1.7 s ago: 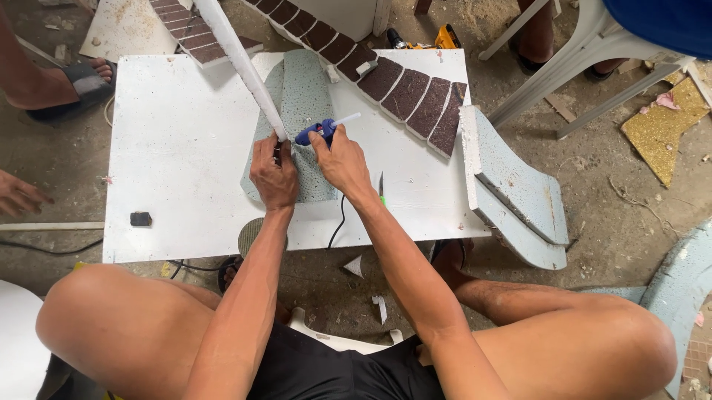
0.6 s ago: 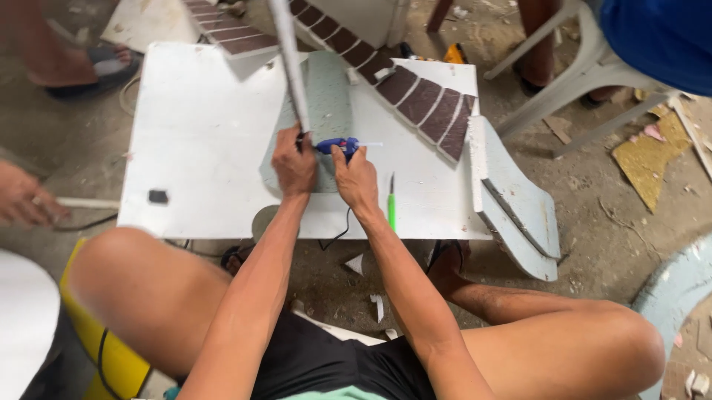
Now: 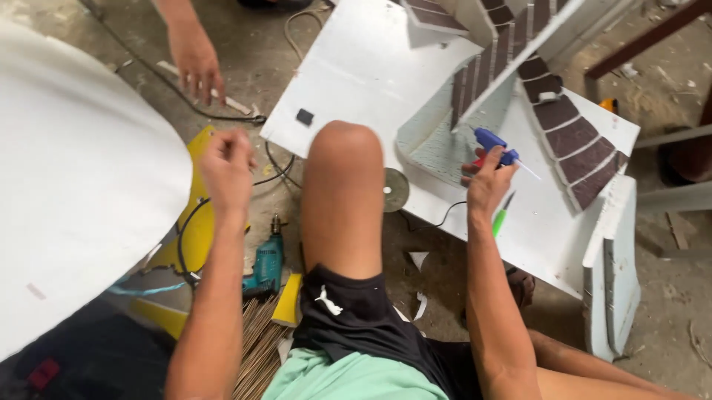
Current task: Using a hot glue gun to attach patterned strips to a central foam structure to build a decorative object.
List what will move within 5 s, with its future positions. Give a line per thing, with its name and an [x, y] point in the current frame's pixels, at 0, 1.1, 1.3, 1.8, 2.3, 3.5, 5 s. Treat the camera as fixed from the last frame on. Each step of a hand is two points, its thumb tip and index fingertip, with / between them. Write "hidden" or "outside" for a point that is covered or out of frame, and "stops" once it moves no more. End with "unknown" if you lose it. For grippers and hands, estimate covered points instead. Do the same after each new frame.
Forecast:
blue hot glue gun: [494, 147] [508, 154] [511, 154] [515, 155] [509, 158] [493, 137] [495, 148]
teal heat gun: hidden [221, 165] [184, 109] hidden hidden hidden hidden
left hand: [243, 138]/[249, 139] [233, 177]/[213, 149] [198, 126]/[174, 99] unknown
right hand: [501, 147]/[495, 152] [516, 154]/[505, 159] [519, 155]/[506, 160] [524, 153]/[511, 161] [513, 153]/[504, 158] [497, 135]/[497, 150] [515, 153]/[493, 153]

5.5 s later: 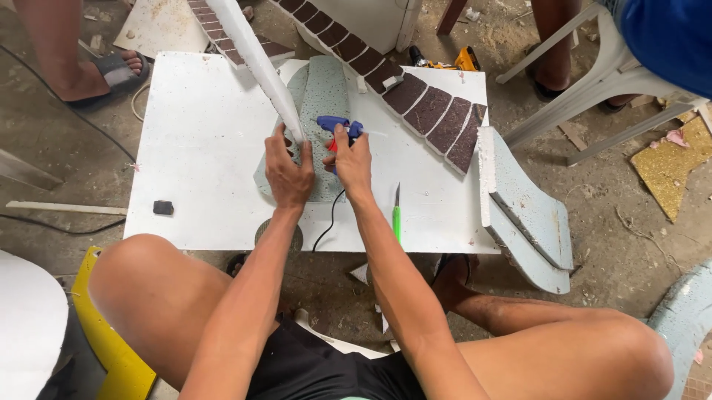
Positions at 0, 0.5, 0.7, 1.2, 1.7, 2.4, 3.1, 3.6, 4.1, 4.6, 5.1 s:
blue hot glue gun: [339, 127] [320, 95] [313, 85] [313, 84] [311, 81] [309, 84] [343, 131] [341, 128] [337, 131] [341, 146] [344, 144]
left hand: [303, 137]/[282, 124] [305, 141]/[291, 129] [305, 142]/[293, 132] [304, 144]/[295, 135] [303, 143]/[295, 136] [303, 141]/[294, 132] [288, 71]/outside [295, 78]/[262, 13] [294, 108]/[250, 34] [301, 118]/[269, 55] [302, 123]/[270, 56]
right hand: [339, 122]/[342, 130] [313, 89]/[335, 93] [307, 81]/[329, 83] [311, 78]/[330, 79] [306, 77]/[327, 78] [302, 87]/[322, 84] [358, 127]/[344, 127] [355, 129]/[343, 130] [346, 125]/[340, 130] [345, 142]/[343, 147] [350, 145]/[345, 148]

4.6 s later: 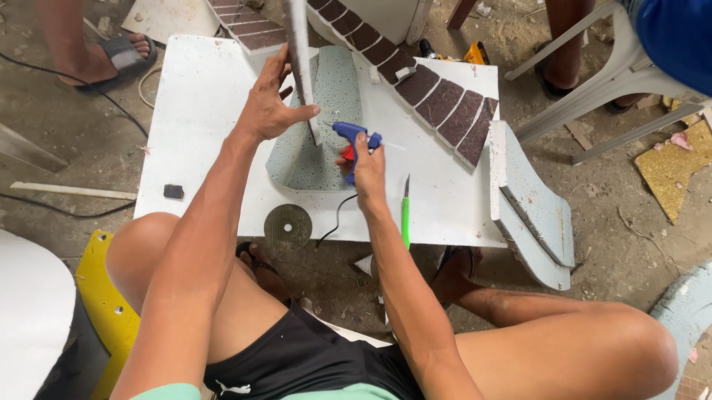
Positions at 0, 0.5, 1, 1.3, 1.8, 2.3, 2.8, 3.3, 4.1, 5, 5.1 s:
blue hot glue gun: [354, 138] [357, 136] [361, 135] [424, 147] [420, 174] stops
left hand: [318, 107]/[288, 42] [320, 112]/[290, 44] [319, 120]/[285, 65] [316, 99]/[249, 70] [296, 123]/[290, 110] [300, 121]/[292, 118] [301, 126]/[297, 112] [235, 129]/[244, 119] [291, 137]/[277, 125] [233, 117]/[237, 118] [239, 125]/[241, 118]
right hand: [361, 133]/[357, 138] [366, 136]/[359, 139] [370, 135]/[365, 134] [430, 145]/[422, 144] [418, 177]/[420, 208] [362, 148]/[375, 127] [287, 163]/[309, 144] [331, 144]/[336, 147] [345, 142]/[346, 142] [386, 128]/[383, 140] [377, 137]/[380, 124]

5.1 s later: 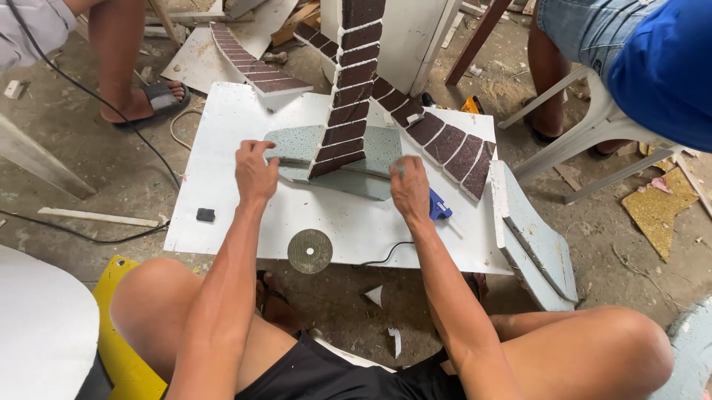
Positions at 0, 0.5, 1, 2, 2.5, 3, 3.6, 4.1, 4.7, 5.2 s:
pale blue foam base with upright brown strip: [335, 158] [334, 155] [336, 157] [336, 156] [319, 159] [321, 151] [326, 150] [329, 145] [328, 157] [327, 157]
left hand: [272, 157]/[274, 151] [310, 174]/[311, 171] [313, 177]/[312, 172] [277, 145]/[258, 127] [276, 193]/[253, 186] [277, 165]/[283, 159] [313, 145]/[317, 143] [298, 194]/[297, 163] [319, 167]/[313, 159] [323, 171]/[320, 163]
right hand: [394, 170]/[397, 159] [367, 176]/[362, 146] [359, 188]/[353, 170] [396, 161]/[392, 185] [368, 176]/[367, 157] [366, 172]/[368, 159] [356, 174]/[343, 148] [352, 184]/[348, 162] [363, 181]/[367, 158] [364, 181]/[367, 159]

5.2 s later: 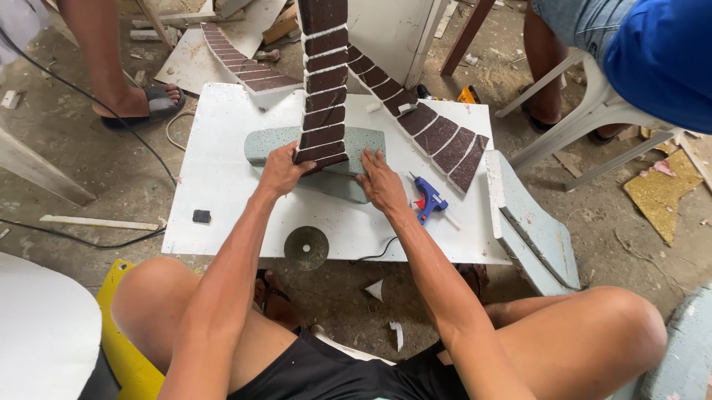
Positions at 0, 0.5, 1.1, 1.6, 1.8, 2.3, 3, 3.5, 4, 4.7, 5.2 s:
curved brown strip with white lines: [241, 64] [241, 64] [241, 64] [244, 55] [212, 34] [196, 86] [223, 60] [213, 7] [213, 10] [273, 39] [252, 46]
long curved brown strip with white lines: [407, 109] [407, 109] [407, 109] [407, 109] [407, 109] [407, 109] [407, 109] [411, 106] [404, 99] [406, 18] [408, 29]
left hand: [316, 169]/[313, 160] [302, 170]/[300, 162] [236, 97]/[236, 98] [260, 80]/[260, 92] [232, 75]/[238, 87] [247, 153]/[236, 159] [258, 144]/[247, 139] [269, 102]/[255, 97] [275, 119]/[262, 109] [281, 161]/[271, 153] [279, 169]/[274, 157]
right hand: [358, 177]/[361, 155] [357, 173]/[363, 157] [372, 163]/[374, 165] [377, 167]/[379, 167] [372, 172]/[385, 162] [361, 191]/[370, 183] [392, 170]/[398, 181] [435, 145]/[452, 111] [442, 122]/[452, 104] [399, 85]/[404, 68] [385, 115]/[388, 99]

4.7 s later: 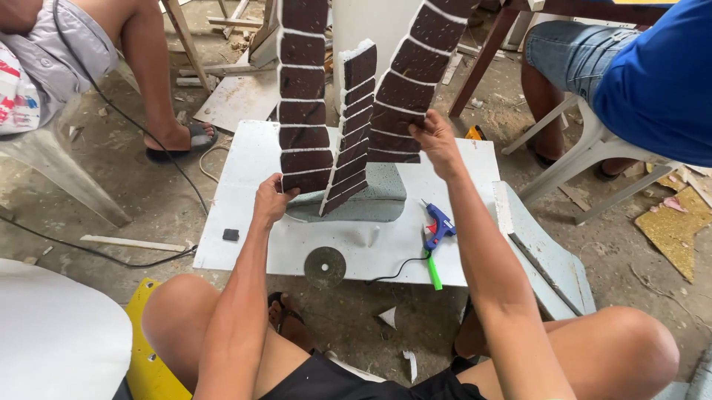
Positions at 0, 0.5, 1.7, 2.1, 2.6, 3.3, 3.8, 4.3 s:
curved brown strip with white lines: [301, 89] [284, 95] [322, 80] [314, 79] [289, 84] [302, 95] [204, 77] [362, 155]
long curved brown strip with white lines: [414, 72] [416, 81] [448, 94] [444, 100] [464, 110] [469, 116] [465, 105] [486, 79]
left hand: [301, 192]/[293, 185] [299, 199]/[295, 188] [336, 166]/[335, 152] [329, 161]/[326, 146] [310, 160]/[306, 145] [319, 160]/[317, 142] [244, 129]/[201, 104] [337, 256]/[345, 242]
right hand: [408, 126]/[413, 113] [397, 152]/[398, 138] [448, 145]/[452, 124] [438, 150]/[442, 131] [470, 138]/[462, 145] [471, 153]/[467, 151] [471, 153]/[471, 140] [483, 123]/[492, 103]

